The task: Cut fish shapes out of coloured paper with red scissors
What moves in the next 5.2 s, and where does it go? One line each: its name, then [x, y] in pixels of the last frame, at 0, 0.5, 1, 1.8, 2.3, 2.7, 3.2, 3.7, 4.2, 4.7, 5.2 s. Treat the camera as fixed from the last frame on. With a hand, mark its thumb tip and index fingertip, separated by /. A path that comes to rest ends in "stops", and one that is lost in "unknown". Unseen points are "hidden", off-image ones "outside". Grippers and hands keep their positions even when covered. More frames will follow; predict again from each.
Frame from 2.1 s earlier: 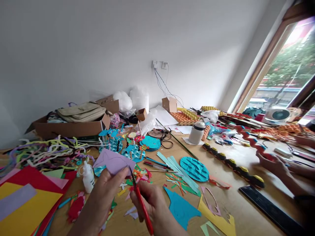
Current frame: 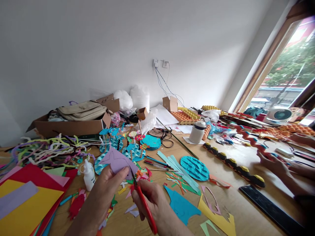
left hand: [129, 166]/[130, 168] [129, 168]/[129, 167] [129, 167]/[129, 166] [129, 169]/[131, 168] [130, 167]/[130, 168] [132, 168]/[134, 174] [133, 169]/[131, 177] [132, 168]/[128, 179] [132, 169]/[129, 178] stops

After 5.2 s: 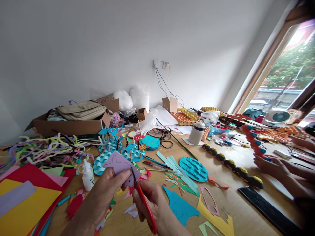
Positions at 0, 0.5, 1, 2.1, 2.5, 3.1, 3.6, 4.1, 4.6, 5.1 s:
right hand: [127, 189]/[136, 202] [128, 191]/[136, 204] [128, 190]/[136, 203] [130, 189]/[137, 203] [128, 189]/[135, 203] [131, 185]/[133, 200] [133, 183]/[129, 197] [129, 188]/[137, 200] [131, 190]/[137, 201] [129, 192]/[137, 203]

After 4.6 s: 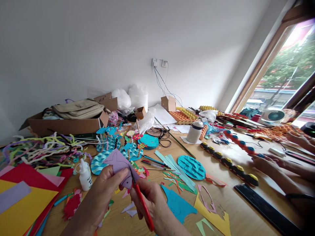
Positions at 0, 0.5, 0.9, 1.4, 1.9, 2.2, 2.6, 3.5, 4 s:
left hand: [130, 167]/[127, 176] [127, 168]/[128, 170] [129, 168]/[129, 174] [130, 169]/[130, 172] [129, 167]/[130, 169] [130, 167]/[129, 172] [131, 168]/[130, 172] [130, 166]/[125, 170] [132, 168]/[129, 174]
right hand: [129, 189]/[135, 200] [127, 191]/[135, 203] [127, 189]/[132, 202] [128, 189]/[137, 202] [125, 191]/[137, 202] [127, 188]/[132, 201] [127, 186]/[134, 201] [127, 185]/[130, 202] [130, 183]/[131, 200]

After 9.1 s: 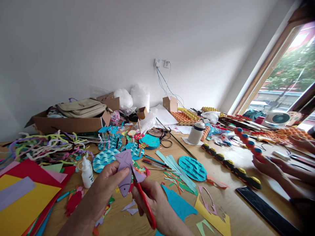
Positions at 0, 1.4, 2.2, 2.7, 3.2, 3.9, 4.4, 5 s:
purple paper with fish outline: [127, 168] [127, 168] [126, 170] [125, 171] [125, 171] [125, 172] stops
left hand: [133, 168]/[133, 168] [134, 166]/[134, 167] [131, 165]/[131, 167] [131, 165]/[131, 167] [131, 165]/[131, 166] [129, 165]/[132, 162] [130, 165]/[133, 161] [130, 165]/[130, 167]

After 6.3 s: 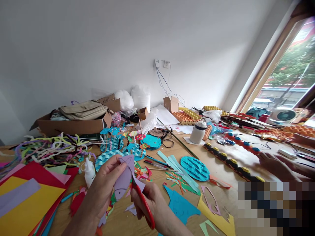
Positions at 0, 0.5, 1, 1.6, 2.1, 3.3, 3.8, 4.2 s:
purple paper with fish outline: [125, 175] [134, 174] [137, 174] stops
red scissors: [139, 193] [146, 195] [148, 197] [148, 198] [148, 198] [146, 199] stops
left hand: [130, 164]/[127, 166] [133, 165]/[133, 163] [136, 166]/[134, 165] [133, 167]/[132, 169] [135, 167]/[134, 171] [136, 168]/[135, 170] [134, 166]/[133, 174] [134, 166]/[133, 173]
right hand: [128, 190]/[133, 202] [131, 185]/[136, 201] [132, 184]/[134, 196] [136, 185]/[135, 193] [134, 184]/[137, 194] [131, 183]/[132, 193] [128, 185]/[136, 201] [130, 187]/[139, 202]

